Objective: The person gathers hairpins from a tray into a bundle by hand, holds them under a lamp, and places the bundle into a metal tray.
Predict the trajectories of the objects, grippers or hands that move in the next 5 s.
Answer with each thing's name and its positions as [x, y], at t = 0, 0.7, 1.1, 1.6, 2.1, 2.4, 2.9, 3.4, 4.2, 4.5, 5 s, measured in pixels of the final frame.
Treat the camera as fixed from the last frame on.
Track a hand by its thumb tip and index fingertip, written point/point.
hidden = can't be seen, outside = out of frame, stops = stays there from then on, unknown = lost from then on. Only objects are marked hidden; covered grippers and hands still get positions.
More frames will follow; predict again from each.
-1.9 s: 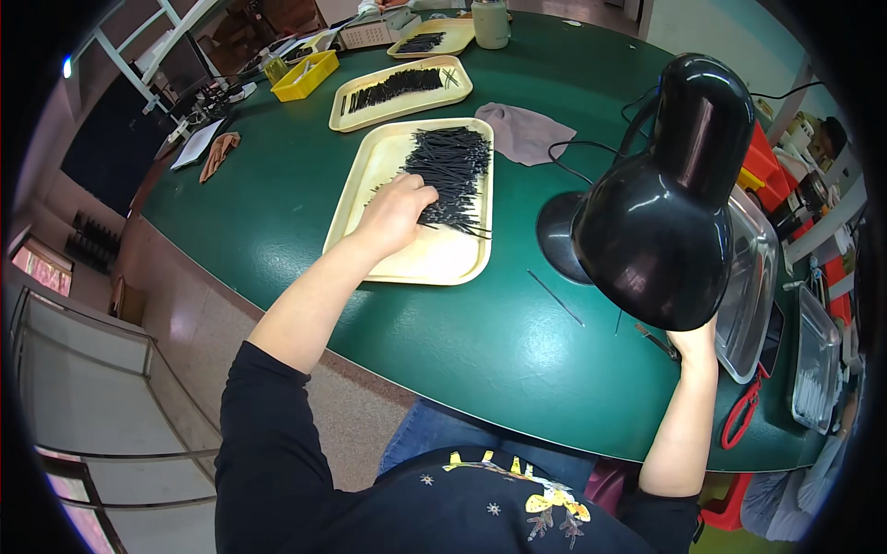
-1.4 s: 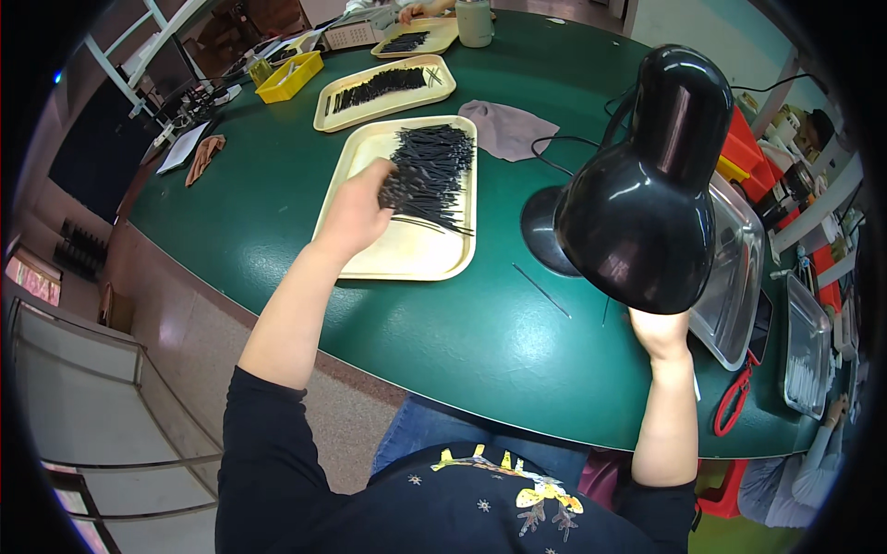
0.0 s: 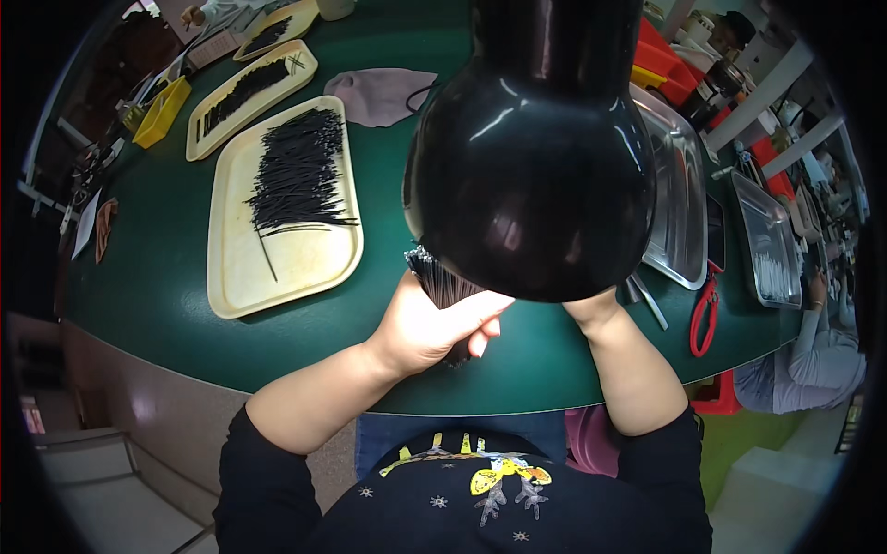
bundle of black hairpins: [443, 284] [444, 359] [442, 369] [437, 372] [438, 374] [440, 370] [445, 372] [442, 370] hidden hidden [428, 367]
left hand: [493, 297]/[495, 289] [479, 334]/[483, 312] [477, 329]/[487, 306] [473, 316]/[485, 306] [470, 311]/[480, 301] [467, 308]/[476, 293] [469, 313]/[479, 300] [461, 310]/[471, 295] [455, 311]/[457, 303] [453, 308]/[457, 306] [449, 301]/[453, 302]
right hand: [518, 249]/[520, 212] [488, 331]/[488, 237] [511, 307]/[509, 213] [491, 317]/[480, 228] [508, 277]/[511, 203] [501, 270]/[513, 197] [497, 272]/[514, 191] [539, 274]/[509, 229] [509, 272]/[501, 262] [501, 276]/[496, 261] [505, 276]/[501, 255]

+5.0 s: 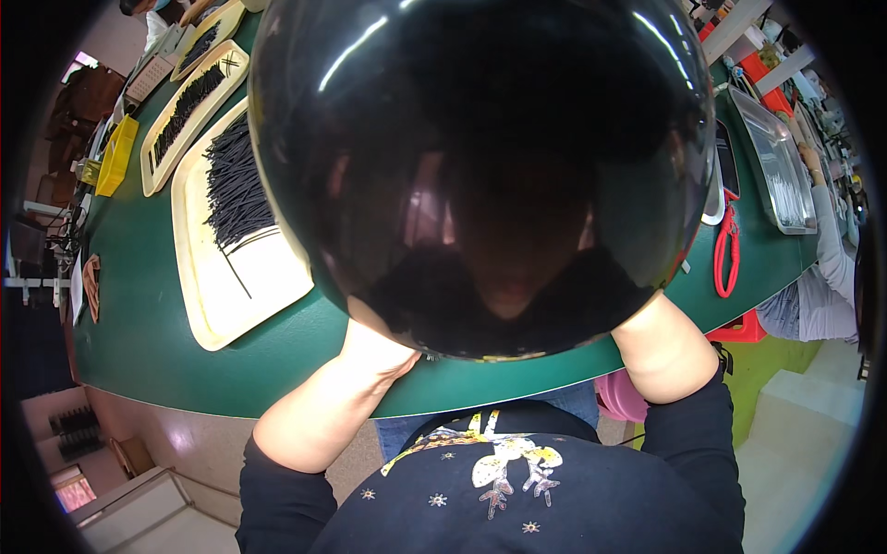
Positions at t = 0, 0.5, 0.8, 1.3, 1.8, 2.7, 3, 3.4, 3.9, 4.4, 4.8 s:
left hand: [440, 278]/[445, 278] [443, 276]/[455, 277] [431, 269]/[452, 270] [439, 287]/[459, 291] [441, 288]/[453, 273] [463, 285]/[462, 281] [453, 281]/[452, 281] [455, 290]/[472, 284] [451, 284]/[467, 279] [444, 279]/[466, 287] [451, 287]/[462, 294]
right hand: [496, 245]/[486, 221] [496, 230]/[480, 219] [494, 266]/[476, 269] [509, 250]/[490, 261] [471, 267]/[455, 263] [528, 213]/[514, 217] [502, 190]/[475, 176] [488, 255]/[489, 257] [497, 238]/[485, 211] [471, 252]/[471, 241] [552, 145]/[545, 156]

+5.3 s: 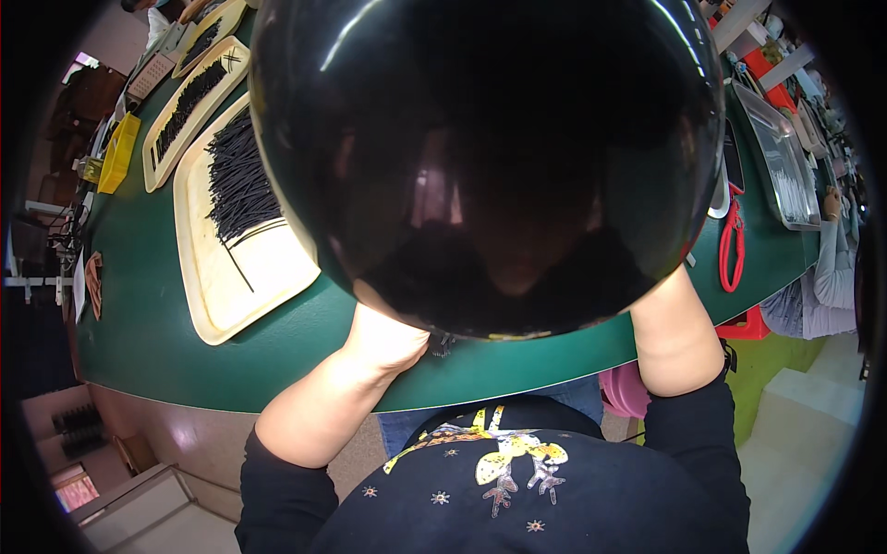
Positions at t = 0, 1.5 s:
right hand: [504, 190]/[506, 186] [499, 231]/[494, 244]

